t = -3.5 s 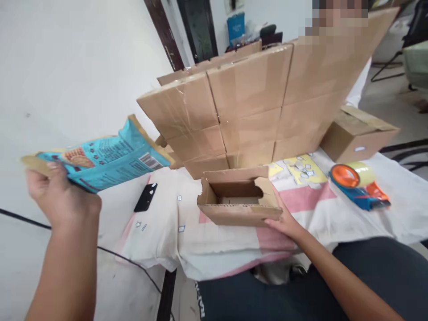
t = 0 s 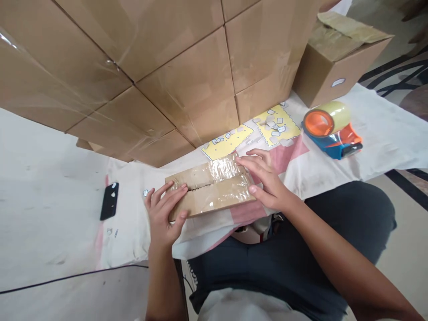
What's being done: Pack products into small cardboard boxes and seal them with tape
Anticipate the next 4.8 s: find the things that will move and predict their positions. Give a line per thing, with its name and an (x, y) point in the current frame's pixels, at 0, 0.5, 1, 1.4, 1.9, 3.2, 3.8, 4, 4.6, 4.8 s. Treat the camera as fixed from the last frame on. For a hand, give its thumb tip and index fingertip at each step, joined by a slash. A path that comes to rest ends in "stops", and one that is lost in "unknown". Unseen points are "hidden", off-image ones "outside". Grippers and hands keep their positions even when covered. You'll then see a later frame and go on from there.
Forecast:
small narrow cardboard box: (211, 187) (210, 189) (213, 190) (214, 190) (215, 189) (214, 192) (214, 190) (212, 192) (207, 197) (207, 197)
blue and orange tape dispenser: (332, 130) (332, 130) (327, 139) (324, 144) (310, 147) (311, 148) (311, 149) (315, 152) (321, 159) (318, 170)
left hand: (186, 208)/(188, 190) (197, 208)/(193, 191) (194, 205)/(192, 189) (194, 204)/(193, 188) (195, 205)/(193, 191) (196, 206)/(193, 191) (196, 205)/(192, 190) (198, 209)/(199, 198) (302, 202)/(289, 177) (315, 186)/(317, 190)
right hand: (246, 189)/(234, 159) (330, 119)/(369, 86) (322, 132)/(323, 131) (324, 133)/(326, 121) (323, 129)/(322, 115) (305, 137)/(314, 117) (301, 139)/(309, 130) (305, 146)/(305, 140) (317, 156)/(305, 156) (334, 160)/(309, 171)

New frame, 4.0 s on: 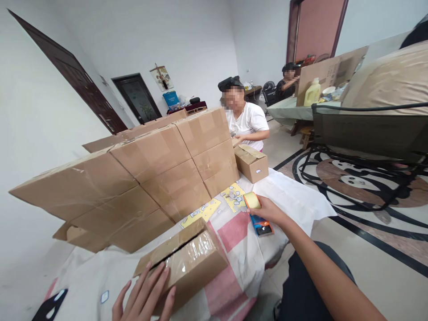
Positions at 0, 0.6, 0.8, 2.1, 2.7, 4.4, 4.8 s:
blue and orange tape dispenser: (257, 213) (251, 217) (251, 225) (258, 210) (259, 209) (262, 209) (257, 226)
strip of clear tape: hidden hidden hidden (267, 248) (268, 251) (259, 242) hidden
left hand: (167, 288)/(169, 269) (251, 255)/(239, 235) (252, 238)/(260, 243) (267, 256)/(277, 272) (270, 257)/(280, 277) (256, 248)/(260, 268) (254, 250)/(257, 269)
right hand: (247, 210)/(249, 205) (244, 216)/(243, 217) (249, 217)/(249, 227) (269, 190)/(265, 202) (260, 200)/(263, 208) (265, 197)/(263, 205) (262, 201)/(261, 204)

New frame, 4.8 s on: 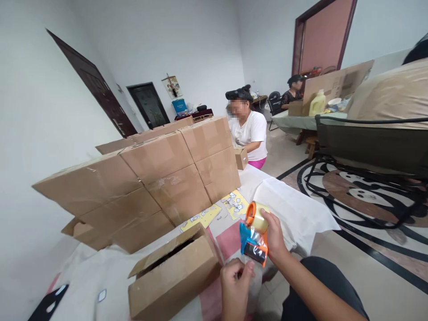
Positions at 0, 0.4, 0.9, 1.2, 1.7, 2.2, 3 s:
blue and orange tape dispenser: (255, 234) (253, 246) (259, 244) (262, 243) (256, 241) (265, 254) (262, 269)
left hand: (252, 258)/(254, 279) (250, 272)/(252, 289) (250, 300)/(253, 313) (249, 269)/(253, 294) (255, 276)/(252, 301) (266, 294)/(255, 319) (273, 311)/outside
right hand: (261, 208)/(260, 211) (256, 217)/(254, 220) unknown

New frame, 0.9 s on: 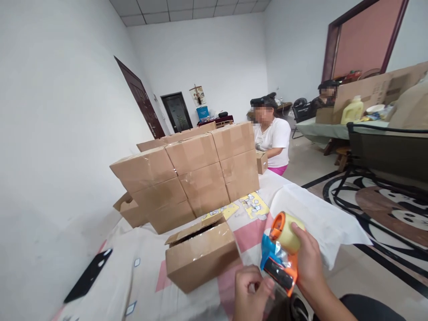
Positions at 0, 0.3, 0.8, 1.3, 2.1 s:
blue and orange tape dispenser: (276, 235) (278, 235) (273, 232) (282, 243) (277, 258)
left hand: (266, 277)/(266, 294) (265, 258)/(267, 283) (270, 264)/(265, 288) (280, 283)/(268, 303) (286, 296)/(274, 313)

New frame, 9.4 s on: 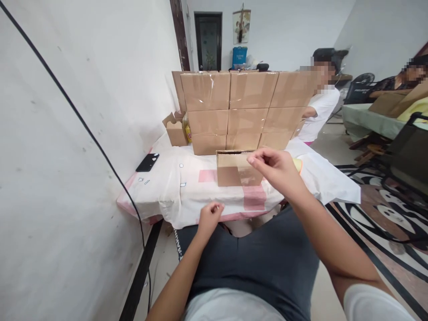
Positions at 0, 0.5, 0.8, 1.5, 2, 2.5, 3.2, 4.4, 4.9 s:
strip of clear tape: (249, 172) (235, 157) (230, 159) (230, 161) hidden hidden hidden hidden hidden
small white label: hidden hidden hidden hidden hidden hidden (285, 146) (260, 178) (251, 182)
left hand: (224, 202)/(221, 211) (231, 172)/(223, 145) (232, 173)/(221, 145) (226, 163)/(217, 145) (229, 164)/(231, 162) (230, 171)/(229, 163) (227, 172)/(226, 164) (222, 159)/(219, 159) (253, 182)/(252, 165)
right hand: (248, 158)/(253, 164) (232, 151)/(237, 153) (227, 153)/(232, 155) (226, 158)/(231, 157) (280, 149)/(280, 150) (289, 155)/(287, 155) (284, 148)/(284, 149) (260, 177)/(261, 172) (252, 183)/(251, 174)

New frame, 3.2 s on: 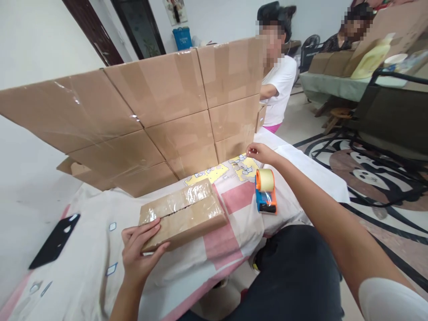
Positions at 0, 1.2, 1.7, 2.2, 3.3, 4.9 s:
small narrow cardboard box: (183, 217) (180, 222) (176, 223) (173, 225) (284, 134) (246, 139)
small white label: (248, 152) (220, 229) (207, 241) hidden (292, 150) hidden
open cardboard box with notched flaps: (77, 169) hidden hidden hidden hidden (90, 161)
left hand: (167, 237)/(159, 227) (140, 233)/(142, 227) (210, 240)/(188, 237) (209, 243)/(186, 243) (290, 151)/(289, 133) (100, 177)/(101, 167)
right hand: (247, 157)/(248, 157) (218, 227)/(220, 214) (209, 241)/(207, 221) (211, 241)/(208, 219) unknown

